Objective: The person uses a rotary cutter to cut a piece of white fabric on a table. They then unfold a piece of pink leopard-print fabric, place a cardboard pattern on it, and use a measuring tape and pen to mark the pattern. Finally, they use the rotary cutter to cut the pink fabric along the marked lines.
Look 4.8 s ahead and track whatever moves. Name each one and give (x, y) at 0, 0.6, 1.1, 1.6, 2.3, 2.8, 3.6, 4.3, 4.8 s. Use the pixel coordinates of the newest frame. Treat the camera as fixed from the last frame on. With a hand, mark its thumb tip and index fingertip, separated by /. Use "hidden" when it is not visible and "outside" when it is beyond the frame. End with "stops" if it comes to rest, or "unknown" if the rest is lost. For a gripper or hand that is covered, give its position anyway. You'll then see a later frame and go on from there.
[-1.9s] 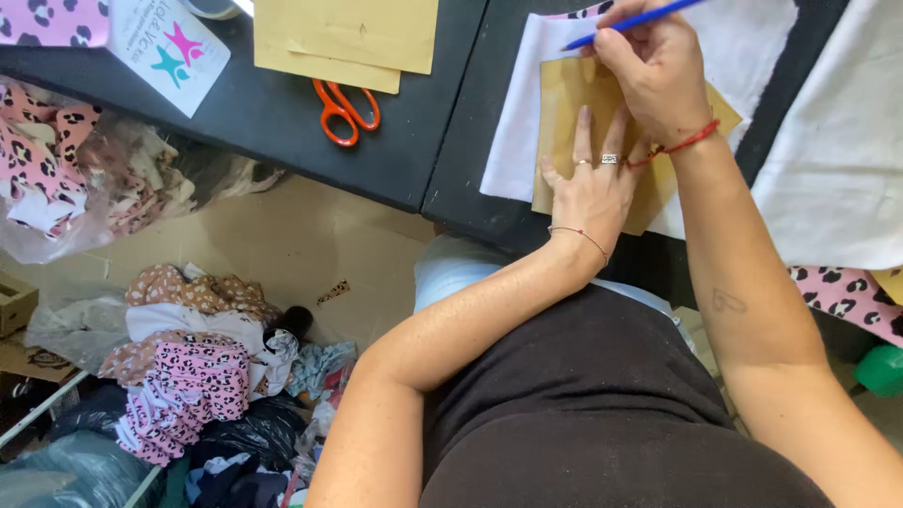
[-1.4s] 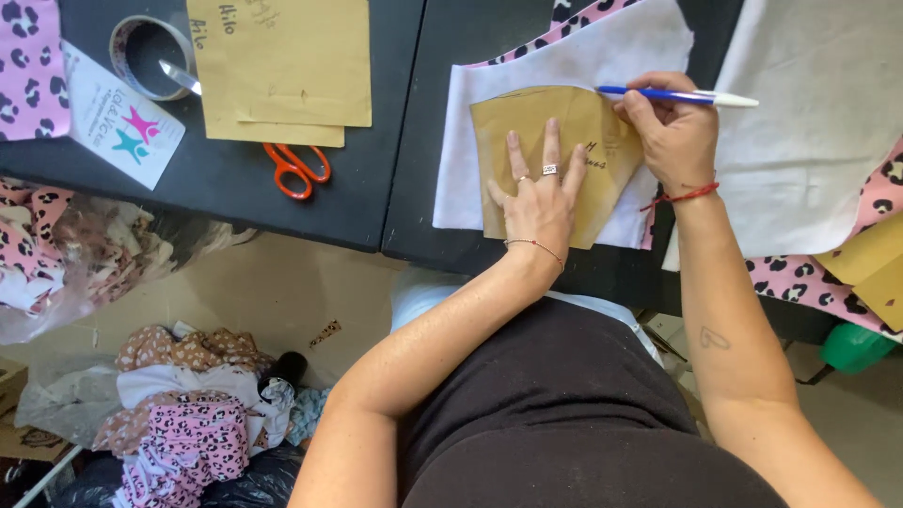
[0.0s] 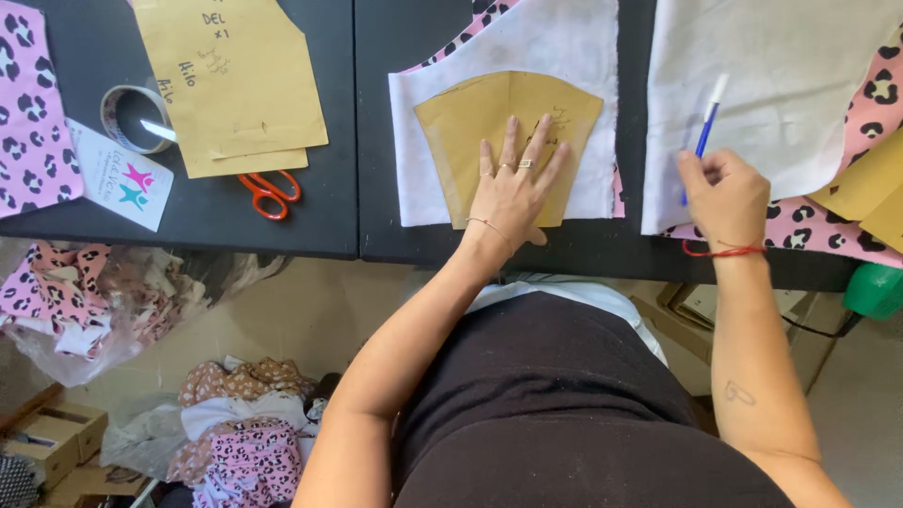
blue and white pen: (705, 134) (681, 140) stops
small cardboard sleeve pattern: (508, 144) (175, 71) (168, 41) stops
green electric rotary cutter: (875, 289) (875, 289) (875, 289) (875, 289) outside (839, 358) (471, 313) (461, 261) (442, 206)
left hand: (540, 249)/(568, 146) (67, 129)/(55, 112) (40, 135)/(34, 110) (209, 145)/(219, 138) (602, 229)/(620, 227) (546, 220)/(550, 220) (389, 212)/(395, 200) (377, 210)/(378, 211) (371, 210)/(373, 206)
right hand: (683, 154)/(689, 183) (393, 192)/(395, 182) (215, 201)/(216, 192) (414, 182)/(418, 170) (869, 251)/outside (806, 372)/(829, 389) (449, 334)/(480, 314) (432, 276)/(465, 259) (411, 226)/(441, 206)

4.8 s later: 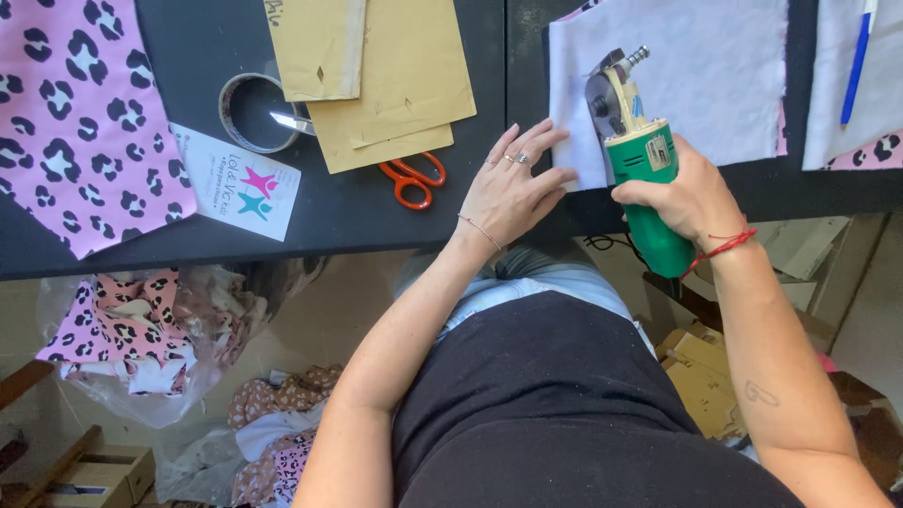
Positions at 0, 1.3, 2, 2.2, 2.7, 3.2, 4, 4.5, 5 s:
white fabric sleeve piece: (670, 78) (670, 78) (678, 53) (667, 73) (665, 77) (660, 75) (658, 64) (667, 49) (664, 60)
green electric rotary cutter: (642, 167) (647, 204) (799, 266) (797, 238) (815, 206) (823, 168) (840, 95) (860, 74) (887, 46)
left hand: (563, 182)/(567, 177) (192, 352)/(162, 343) (683, 148)/(697, 149) (706, 137)/(712, 135) (709, 145)/(713, 135) (707, 143)/(709, 138) (704, 149)/(706, 135) (703, 118)/(709, 119) (731, 105)/(720, 109)
right hand: (618, 193)/(637, 167) (660, 171)/(649, 160) (748, 280)/(761, 268) (740, 255)/(750, 247) (744, 226)/(756, 220) (751, 184)/(763, 180) (769, 117)/(776, 118) (815, 125)/(821, 96) (865, 99)/(847, 50)

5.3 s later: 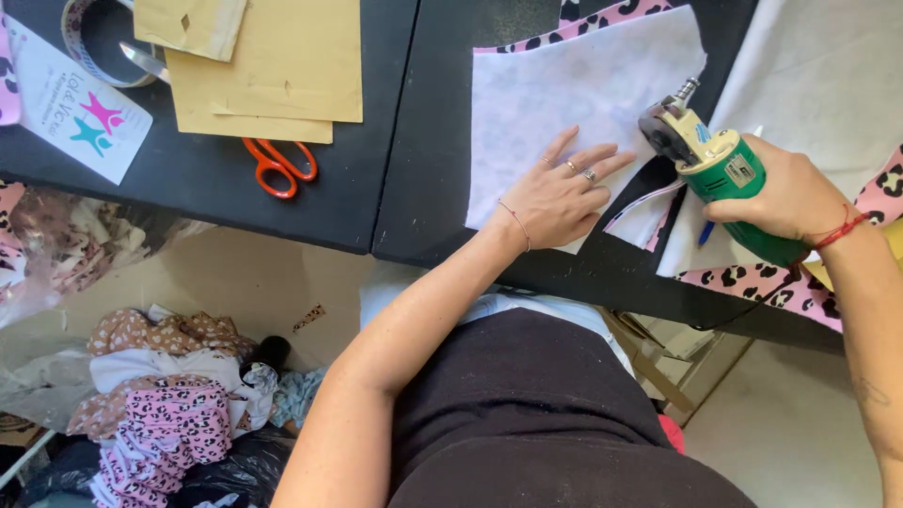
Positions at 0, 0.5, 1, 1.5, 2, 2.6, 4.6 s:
white fabric sleeve piece: (564, 138) (559, 148) (551, 148) (554, 151) (554, 153) (561, 158) (587, 163)
green electric rotary cutter: (724, 172) (700, 130) (673, 84) (629, 64) (575, 61) (819, 173) hidden
curved white and pink fabric offcut: (649, 214) (649, 214) (649, 214) (649, 214) (649, 214) (677, 63) hidden
left hand: (596, 209)/(586, 208) (592, 212)/(579, 209) (591, 209)/(579, 208) (588, 207)/(581, 206) (592, 206)/(586, 202) (625, 86)/(622, 83) outside
right hand: (711, 215)/(713, 154) (690, 175)/(698, 124) (676, 136)/(664, 71) (647, 114)/(625, 38) (602, 110)/(579, 49) (765, 204)/(844, 188) (581, 175)/(621, 180)

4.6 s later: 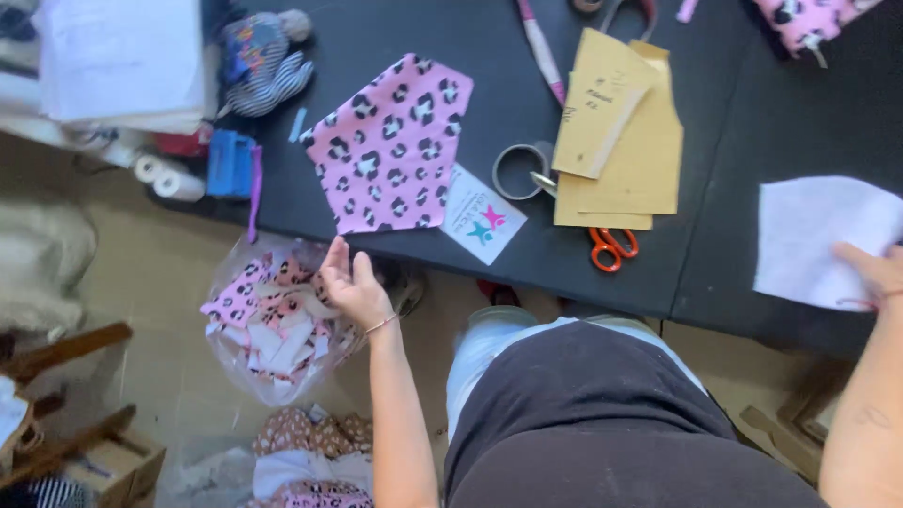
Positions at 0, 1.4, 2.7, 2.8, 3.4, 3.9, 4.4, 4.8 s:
white fabric sleeve piece: (825, 240) (484, 73) stops
pink leopard-print fabric panel: (811, 20) (811, 20) (819, 222) (828, 223) (851, 209) (840, 205) (835, 204) (831, 206)
left hand: (356, 254)/(336, 243) (669, 172)/(678, 167) (816, 232)/(850, 211) (876, 260)/(899, 210) (900, 257)/outside (901, 253)/(886, 188) (871, 247)/(879, 190) (887, 248)/(899, 189)
right hand: (834, 247)/(871, 251) outside outside/(898, 221) outside outside outside outside outside

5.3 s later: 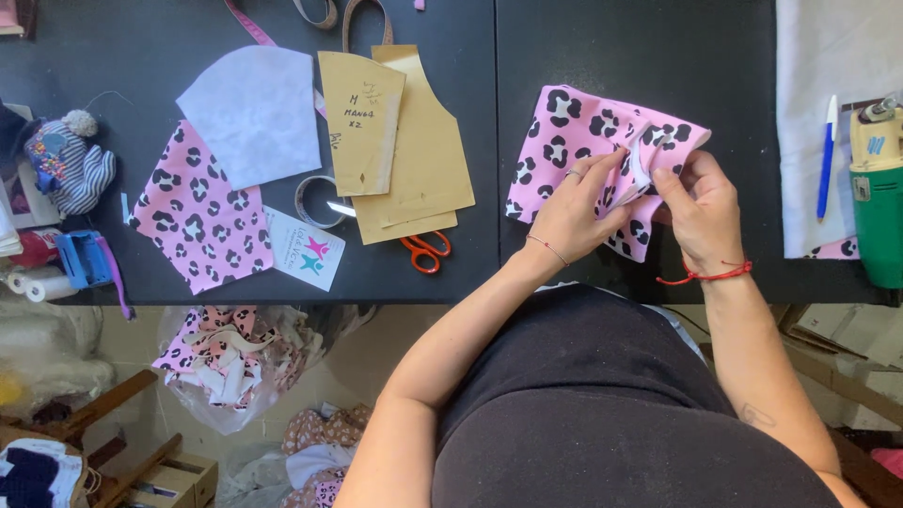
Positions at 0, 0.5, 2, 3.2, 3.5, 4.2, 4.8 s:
pink leopard-print fabric panel: (607, 169) (605, 169) (607, 168) (629, 160) (641, 37) (675, 8) (677, 139)
left hand: (630, 205)/(624, 150) (629, 207)/(623, 151) (623, 207)/(622, 152) (581, 158)/(590, 159) (460, 58)/(468, 52) outside (511, 177)/(515, 179)
right hand: (657, 168)/(660, 151) (655, 172)/(661, 154) (651, 176)/(660, 153) (687, 148)/(683, 151) (817, 12)/(839, 53) outside (842, 172)/(828, 173)

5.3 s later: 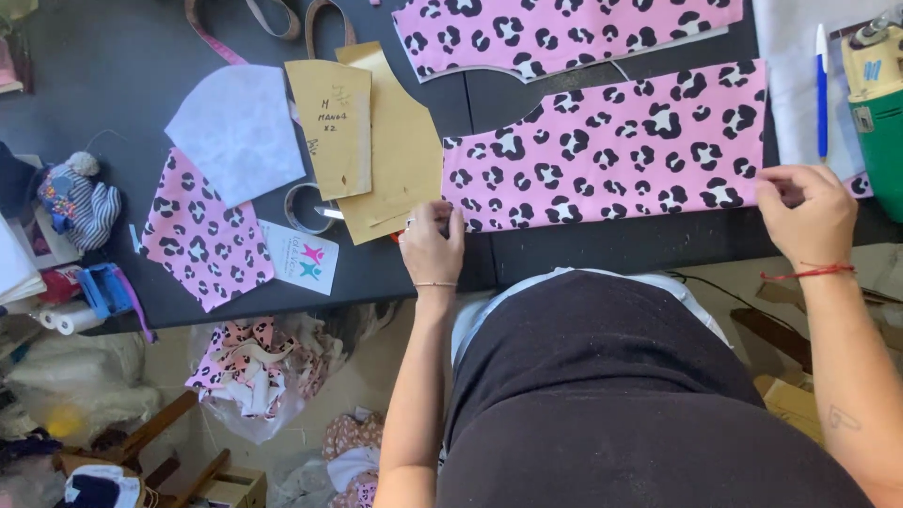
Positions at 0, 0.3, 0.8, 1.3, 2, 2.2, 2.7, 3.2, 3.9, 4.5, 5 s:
cardboard back bodice pattern: (378, 230) (378, 230) (378, 230) (378, 230) (410, 217) (258, 152) (442, 128) (558, 168) (544, 169) stops
cardboard front bodice pattern: (398, 141) (398, 141) (398, 141) (398, 141) (398, 141) (398, 141) (398, 141) (398, 141) (384, 141) (379, 148) (379, 148)
left hand: (458, 214)/(449, 212) (471, 216)/(449, 216) (500, 204)/(489, 197) (435, 206)/(422, 194) (350, 193)/(325, 192) (256, 203)/(249, 205) (436, 202)/(431, 189) (450, 197)/(450, 182) (410, 191)/(390, 157) (529, 204)/(534, 176) (537, 205)/(536, 172)
right hand: (763, 184)/(755, 177) (766, 187)/(764, 170) outside (806, 82)/(811, 130) (638, 166)/(639, 143) (612, 169)/(613, 153) (490, 213)/(486, 177) (612, 189)/(622, 166) (599, 183)/(615, 165) stops

